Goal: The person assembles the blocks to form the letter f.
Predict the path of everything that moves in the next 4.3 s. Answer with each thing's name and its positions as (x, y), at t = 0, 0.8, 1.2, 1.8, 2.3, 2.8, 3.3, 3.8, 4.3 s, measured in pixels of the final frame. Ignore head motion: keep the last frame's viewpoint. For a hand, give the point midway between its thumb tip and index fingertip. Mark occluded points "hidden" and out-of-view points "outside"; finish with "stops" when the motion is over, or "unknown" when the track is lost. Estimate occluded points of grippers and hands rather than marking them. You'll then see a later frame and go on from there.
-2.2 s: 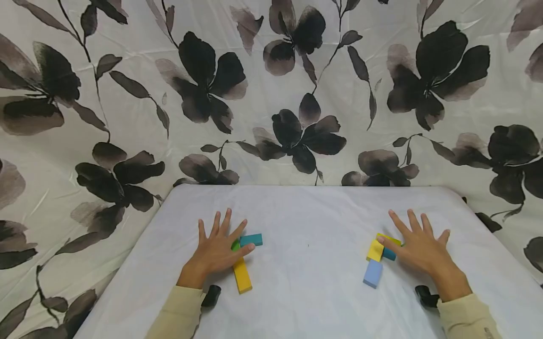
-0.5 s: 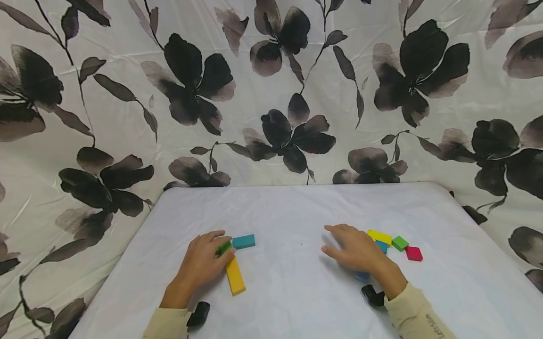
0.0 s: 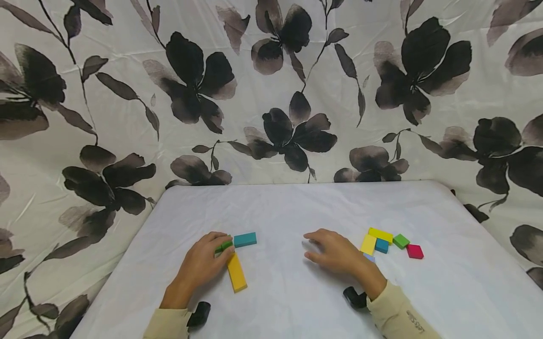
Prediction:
long orange-yellow block: (237, 273) (237, 273) (237, 273) (237, 273) (237, 273) (237, 273) (238, 272) (239, 270) (249, 263)
left hand: (226, 242) (222, 248) (222, 251) (225, 254) (227, 255) (229, 254) (230, 254) (230, 253) (241, 245)
right hand: (297, 245) (257, 258) (247, 264) (238, 271) (235, 276) (234, 275) (236, 274) (237, 272) (246, 264)

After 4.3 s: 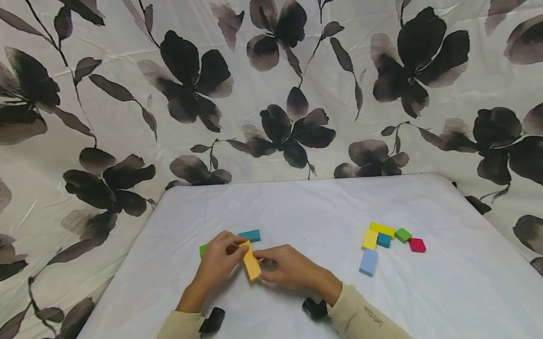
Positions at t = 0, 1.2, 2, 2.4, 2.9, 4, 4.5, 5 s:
long orange-yellow block: (250, 261) (285, 250) (305, 259) (309, 261) (314, 265) (317, 269) stops
left hand: (241, 243) (276, 232) (294, 244) (297, 248) (301, 253) (302, 258) (304, 263) (305, 265)
right hand: (247, 262) (281, 252) (299, 257) (302, 259) (308, 261) (311, 267) (314, 264) (329, 249)

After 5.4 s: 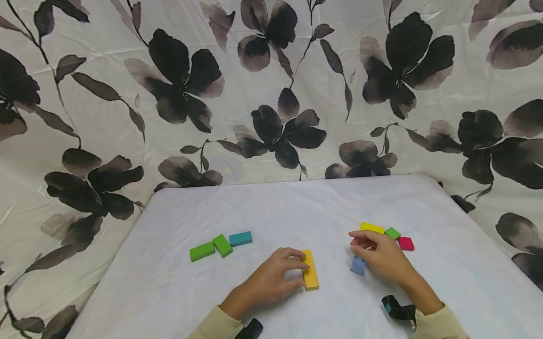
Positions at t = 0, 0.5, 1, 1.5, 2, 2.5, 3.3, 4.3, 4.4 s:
light blue block: (359, 264) (359, 264) (359, 264) (359, 264) (358, 261) (357, 263) (350, 264) (328, 234) (326, 232)
left hand: (299, 274) (299, 281) (300, 283) (301, 279) (301, 279) (301, 279) (302, 283) stops
right hand: (341, 240) (349, 240) (352, 246) (351, 251) (352, 255) (352, 256) (342, 255) (321, 225) (320, 223)

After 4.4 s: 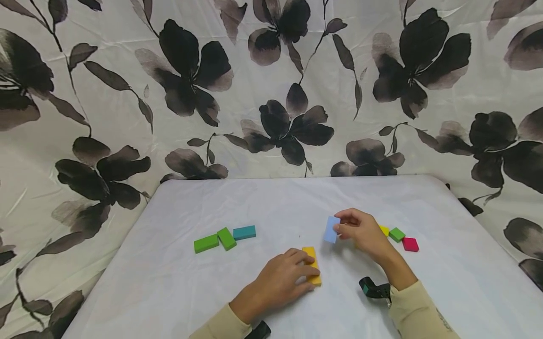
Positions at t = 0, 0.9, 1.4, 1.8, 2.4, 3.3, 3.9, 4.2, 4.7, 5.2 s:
light blue block: (332, 230) (316, 226) (314, 230) (310, 233) (309, 234) (307, 236) stops
right hand: (325, 221) (310, 217) (306, 220) (303, 222) (303, 224) (300, 228) (300, 229) (300, 230) (300, 231) (314, 225)

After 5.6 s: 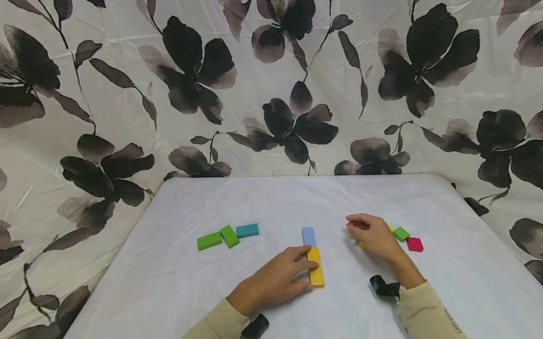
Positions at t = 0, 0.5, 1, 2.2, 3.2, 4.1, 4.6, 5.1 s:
short pale yellow block: (368, 237) (368, 237) (368, 237) (363, 241) (360, 238) (350, 238) (335, 229) (329, 227)
right hand: (338, 222) (356, 220) (361, 223) (349, 234) (344, 231) (338, 229) (326, 221) (322, 220)

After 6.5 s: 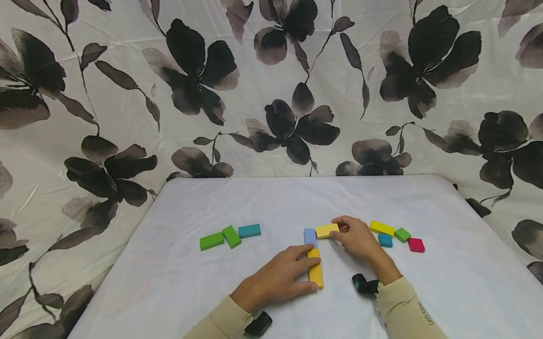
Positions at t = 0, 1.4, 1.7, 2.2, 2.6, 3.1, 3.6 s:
right hand: (322, 227) (323, 229) (323, 229) (322, 230) (321, 230) (316, 236) (311, 245)

